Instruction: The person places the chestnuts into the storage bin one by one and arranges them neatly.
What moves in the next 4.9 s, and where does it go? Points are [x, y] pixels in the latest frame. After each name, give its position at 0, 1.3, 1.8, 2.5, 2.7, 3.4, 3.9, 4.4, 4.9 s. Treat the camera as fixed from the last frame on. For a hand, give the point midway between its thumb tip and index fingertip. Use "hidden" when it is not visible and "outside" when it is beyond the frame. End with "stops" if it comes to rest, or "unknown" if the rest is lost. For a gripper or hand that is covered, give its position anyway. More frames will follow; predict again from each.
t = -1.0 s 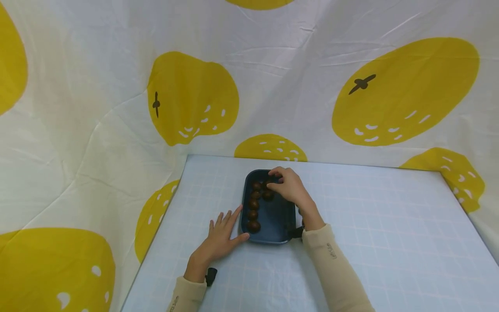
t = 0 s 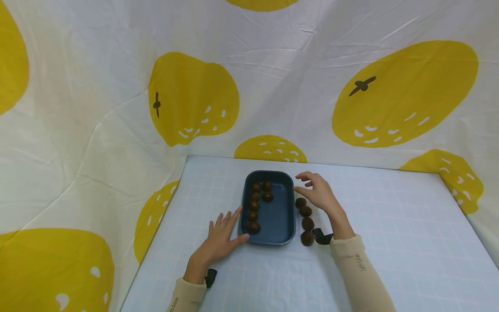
brown chestnut: [300, 203] [300, 203] [300, 202] [301, 198] [301, 196] [304, 190] [301, 188] [292, 184] [275, 181]
right hand: [296, 184] [304, 202] [302, 203] [303, 200] [303, 199] [304, 193] [301, 190] [291, 186] [275, 183]

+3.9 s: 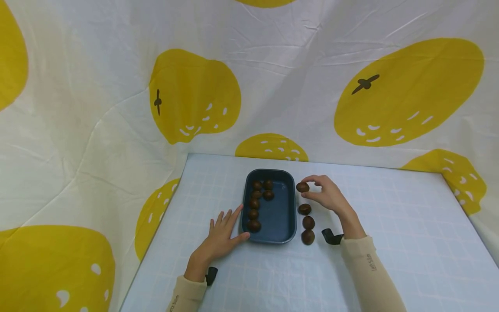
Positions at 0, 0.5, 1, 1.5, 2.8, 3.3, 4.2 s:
brown chestnut: [302, 187] [293, 183] [276, 180] [267, 181] [265, 201] stops
right hand: [302, 189] [292, 185] [276, 182] [266, 183] [264, 204] [265, 205] [273, 191]

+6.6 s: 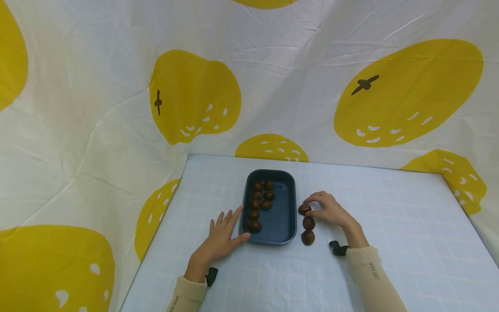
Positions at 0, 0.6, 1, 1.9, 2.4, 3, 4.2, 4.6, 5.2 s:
brown chestnut: [304, 209] [304, 209] [304, 206] [300, 192] [282, 185] [265, 185] [262, 206] [263, 210] [263, 212]
right hand: [307, 211] [306, 211] [306, 209] [299, 195] [281, 188] [263, 188] [262, 210] stops

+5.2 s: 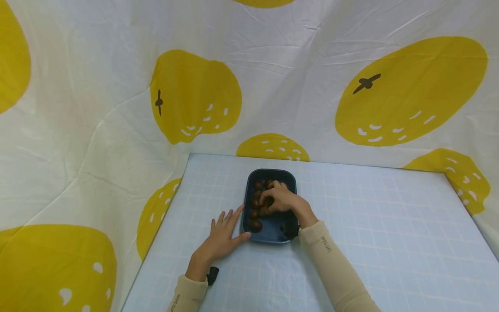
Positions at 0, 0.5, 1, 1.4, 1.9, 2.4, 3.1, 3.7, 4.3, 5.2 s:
brown chestnut: [309, 223] [309, 223] [309, 223] [309, 223] [309, 223] [309, 223] [309, 223] [307, 217] [304, 207] [282, 197]
right hand: [262, 211] [266, 196] [284, 195] [301, 203] [312, 218] [312, 224] [312, 226] [310, 220] [305, 212] [282, 199]

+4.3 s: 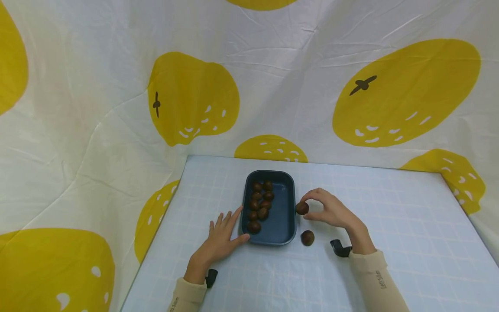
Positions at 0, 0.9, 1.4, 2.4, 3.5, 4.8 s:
brown chestnut: [302, 208] [280, 198] [265, 198] [262, 219] [265, 224] [266, 225]
right hand: [303, 212] [280, 200] [265, 201] [263, 222] [263, 224] [293, 212]

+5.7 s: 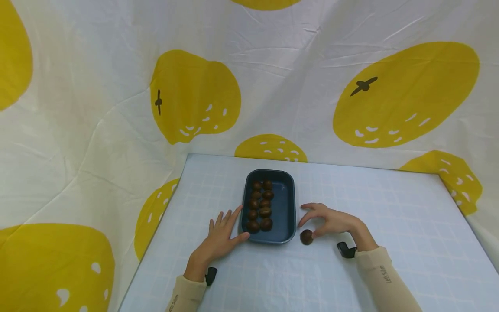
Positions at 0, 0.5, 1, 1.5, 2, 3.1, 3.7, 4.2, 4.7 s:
brown chestnut: [306, 237] [306, 237] [306, 236] [306, 235] [305, 234] [302, 213] [277, 200] [257, 201] [257, 220]
right hand: [309, 234] [308, 241] [307, 240] [306, 239] [306, 239] [301, 216] [275, 204] [254, 204] [256, 226]

